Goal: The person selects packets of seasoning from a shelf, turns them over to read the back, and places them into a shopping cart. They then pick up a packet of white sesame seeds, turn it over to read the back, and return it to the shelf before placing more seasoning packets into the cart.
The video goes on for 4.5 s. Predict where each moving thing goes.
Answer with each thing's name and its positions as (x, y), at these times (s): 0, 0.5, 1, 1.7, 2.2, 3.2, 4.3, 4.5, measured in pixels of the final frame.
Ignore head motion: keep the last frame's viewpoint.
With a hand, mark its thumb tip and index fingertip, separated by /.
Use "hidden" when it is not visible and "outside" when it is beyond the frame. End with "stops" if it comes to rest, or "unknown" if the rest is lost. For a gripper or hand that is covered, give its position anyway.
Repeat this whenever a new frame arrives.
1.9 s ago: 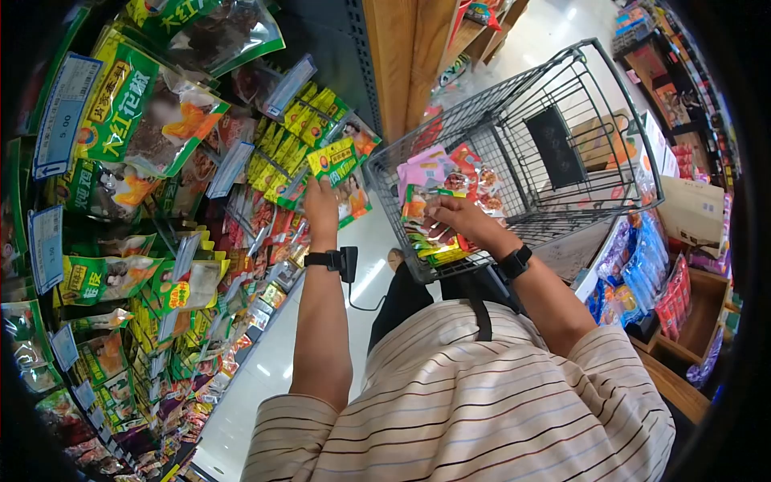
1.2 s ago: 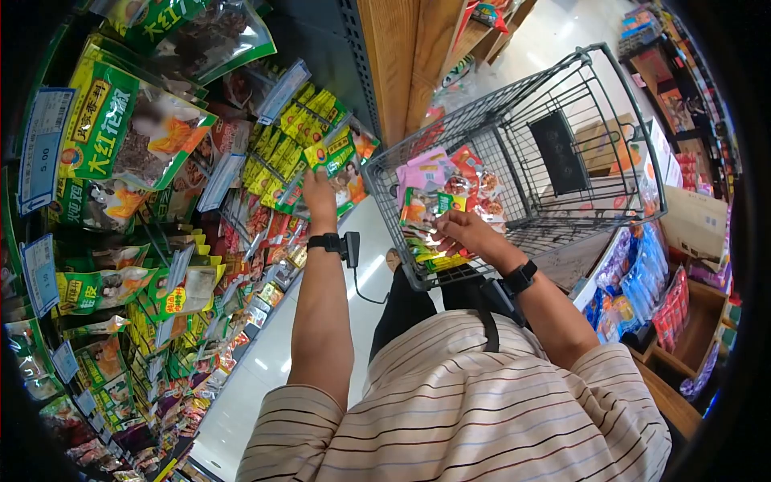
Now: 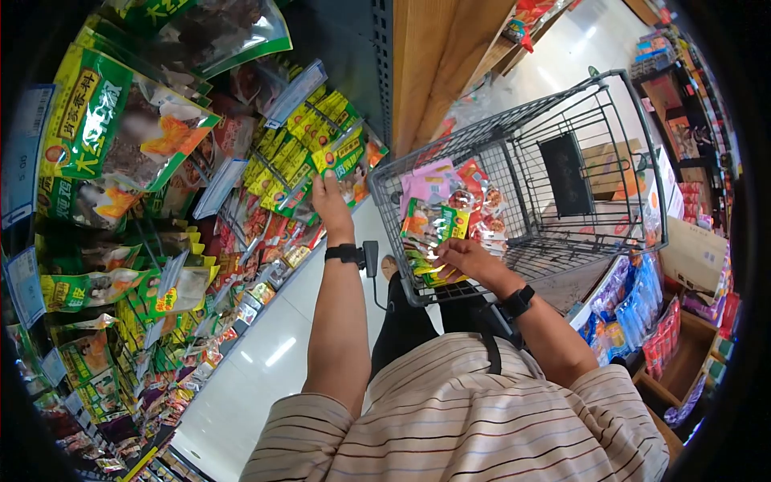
green and yellow spice packet: (345, 166) (362, 221) (349, 119) (325, 86) (330, 85) (328, 79) stops
left hand: (329, 170)/(336, 177) (332, 213)/(339, 200) (321, 229)/(314, 210) (315, 242)/(315, 224) (341, 240)/(341, 225) (281, 127)/(266, 116) (246, 107)/(247, 100) (240, 101)/(241, 95)
right hand: (441, 253)/(439, 257) (404, 229)/(399, 219) (376, 124)/(370, 136) (336, 88)/(337, 98) (337, 93)/(340, 99) (390, 161)/(385, 155) (470, 233)/(463, 233) (470, 235)/(463, 234)

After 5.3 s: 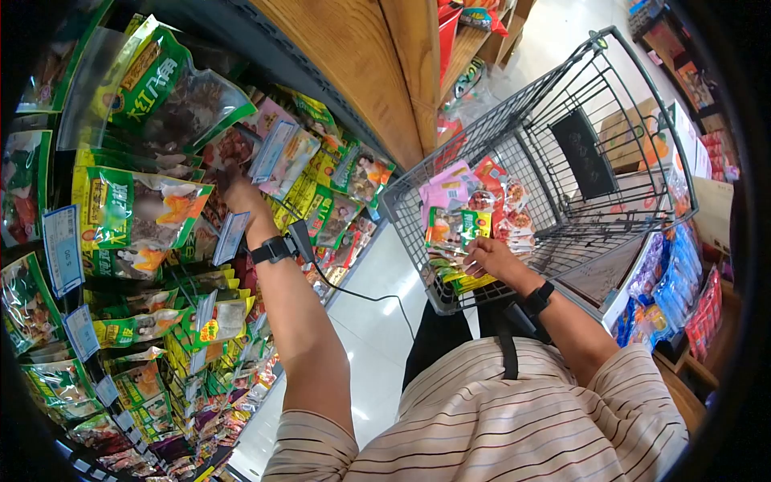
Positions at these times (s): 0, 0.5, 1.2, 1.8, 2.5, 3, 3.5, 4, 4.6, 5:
green and yellow spice packet: (458, 228) (458, 228) (458, 228) (459, 233) (450, 245) (387, 249) (340, 213) (315, 160) (303, 130) (298, 113)
left hand: (238, 165)/(231, 163) (245, 164)/(237, 165) (399, 229)/(402, 227) (423, 267)/(425, 267) (422, 263)/(419, 251) (374, 255)/(397, 240) (363, 238)/(364, 207) (346, 192)/(322, 172) (321, 147)/(306, 137) (327, 139)/(307, 133)
right hand: (472, 251)/(467, 253) (469, 251)/(466, 256) (486, 224)/(484, 226) (480, 237)/(484, 238) (478, 243)/(466, 240) (402, 259)/(393, 259) (354, 197)/(365, 203) (333, 164)/(337, 160) (338, 164)/(339, 158) (360, 97)/(369, 87)

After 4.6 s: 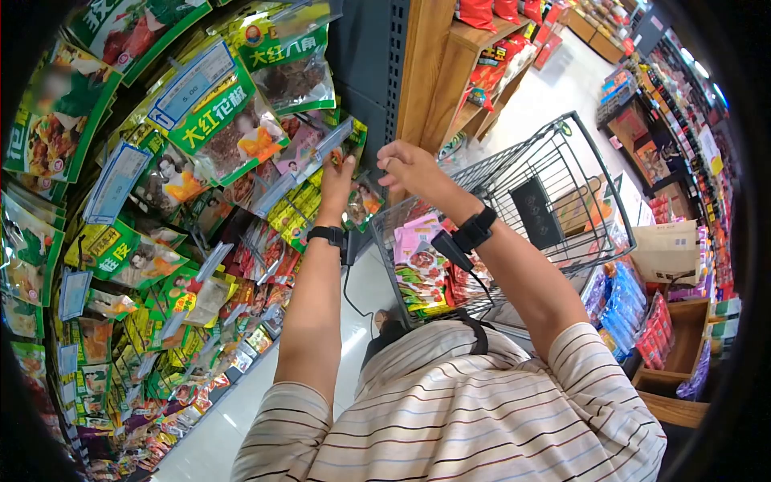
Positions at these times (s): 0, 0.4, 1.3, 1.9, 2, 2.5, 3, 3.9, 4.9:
green and yellow spice packet: (341, 142) (338, 129) (335, 126) (330, 122) (330, 122) (330, 122) (330, 122) hidden hidden
pink braised pork seasoning packet: (298, 148) (298, 148) (298, 148) (293, 145) (292, 145) (294, 146) (298, 149) (306, 163) (303, 157)
left hand: (351, 158)/(334, 151) (352, 156)/(335, 148) (350, 141)/(338, 141) (300, 165)/(294, 161) (290, 168)/(284, 165) (286, 158)/(276, 163) (292, 144)/(269, 136) (289, 150)/(277, 136) (282, 136)/(267, 131)
right hand: (385, 159)/(380, 159) (428, 115)/(430, 113) (400, 107)/(423, 106) (400, 105)/(422, 106) (401, 106)/(423, 108) (398, 127)/(407, 133) (343, 152)/(337, 150) (331, 135)/(330, 132) (336, 134)/(331, 137)

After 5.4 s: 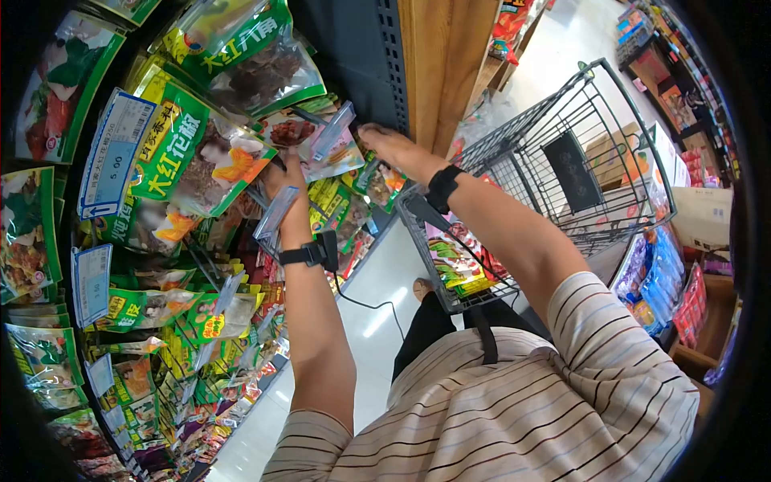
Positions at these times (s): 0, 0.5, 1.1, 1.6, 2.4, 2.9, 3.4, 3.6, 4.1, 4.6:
pink braised pork seasoning packet: hidden hidden hidden hidden (458, 217) (458, 217) (458, 217) (457, 215) (469, 213) (506, 271)
left hand: (293, 146)/(267, 148) (341, 152)/(335, 148) (348, 148)/(342, 140) (347, 138)/(338, 130) (377, 300)/(376, 292) (390, 341)/(387, 339) (408, 346)/(405, 346) (411, 345)/(408, 345) (417, 337)/(412, 334) (474, 308)/(436, 276)
right hand: (361, 128)/(357, 135) (436, 196)/(423, 199) (454, 214)/(444, 215) (468, 229)/(457, 230) (507, 223)/(501, 223) (475, 234)/(471, 230) (466, 225)/(466, 233) (463, 225)/(463, 233) (465, 217)/(460, 215) (505, 242)/(489, 243)

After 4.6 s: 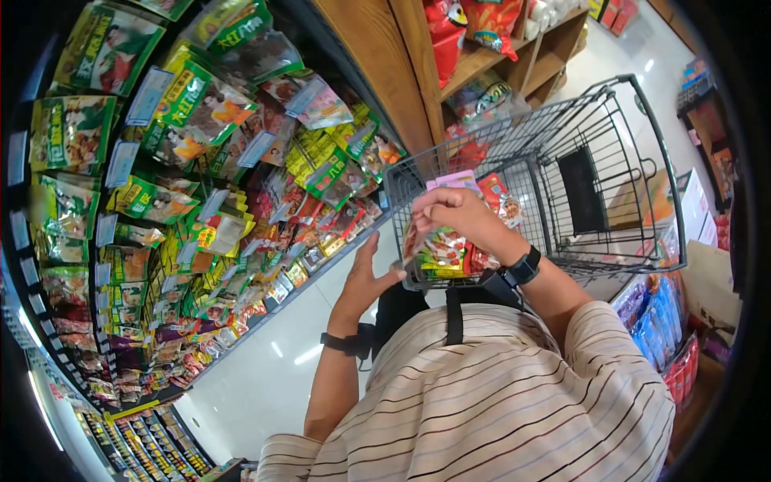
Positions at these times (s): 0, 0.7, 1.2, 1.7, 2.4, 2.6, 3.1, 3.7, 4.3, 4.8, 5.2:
pink braised pork seasoning packet: (417, 235) (372, 224) (353, 219) (363, 216) (356, 205) (353, 203) (332, 182) (315, 134) (320, 126) (317, 121) (322, 109)
left hand: (401, 273)/(376, 233) (340, 224)/(364, 211) (308, 215)/(326, 204) (340, 231)/(353, 223) (348, 234)/(352, 215) (344, 230)/(349, 211) (316, 201)/(325, 188) (302, 149)/(312, 146) (303, 142)/(311, 142) (301, 135)/(312, 137) (294, 116)/(305, 116)
right hand: (428, 210)/(414, 208) (393, 183)/(373, 173) (392, 212)/(385, 216) (402, 208)/(393, 209) (399, 203)/(390, 205) (391, 200)/(383, 201) (357, 169)/(353, 169) (339, 124)/(336, 123) (345, 117)/(343, 116) (337, 111)/(339, 108) (341, 121)/(348, 113)

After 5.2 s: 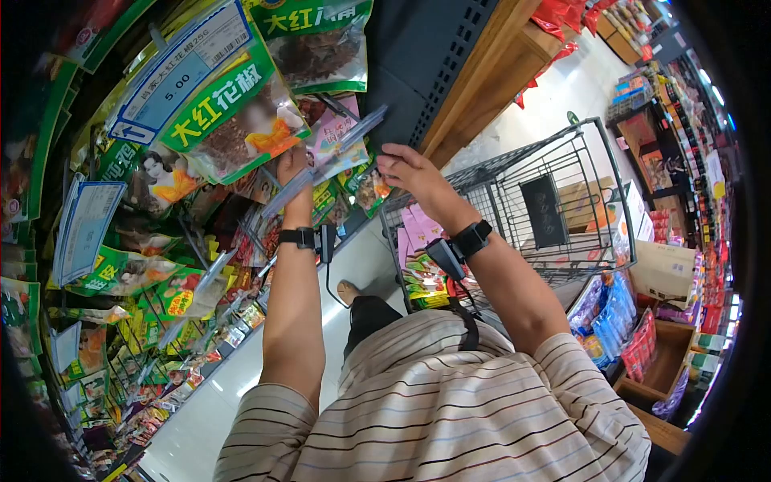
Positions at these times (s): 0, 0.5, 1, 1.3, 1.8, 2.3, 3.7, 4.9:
pink braised pork seasoning packet: (334, 139) (331, 132) (336, 125) (329, 122) stops
pink braised pork seasoning packet: (423, 229) (423, 229) (423, 229) (423, 229) (423, 229) (423, 229) (439, 233) (380, 266)
left hand: (298, 143)/(308, 144) (307, 152)/(299, 144) (346, 132)/(329, 109) (333, 120)/(312, 97) (366, 170)/(348, 150) (374, 284)/(362, 270) (414, 280)/(402, 262) (391, 298)/(387, 277)
right hand: (389, 162)/(383, 150) (406, 193)/(396, 181) (433, 223)/(425, 212) (445, 231)/(436, 219) (485, 212)/(477, 209) (472, 235)/(467, 238) (474, 221)/(462, 218) (471, 261)/(454, 254)

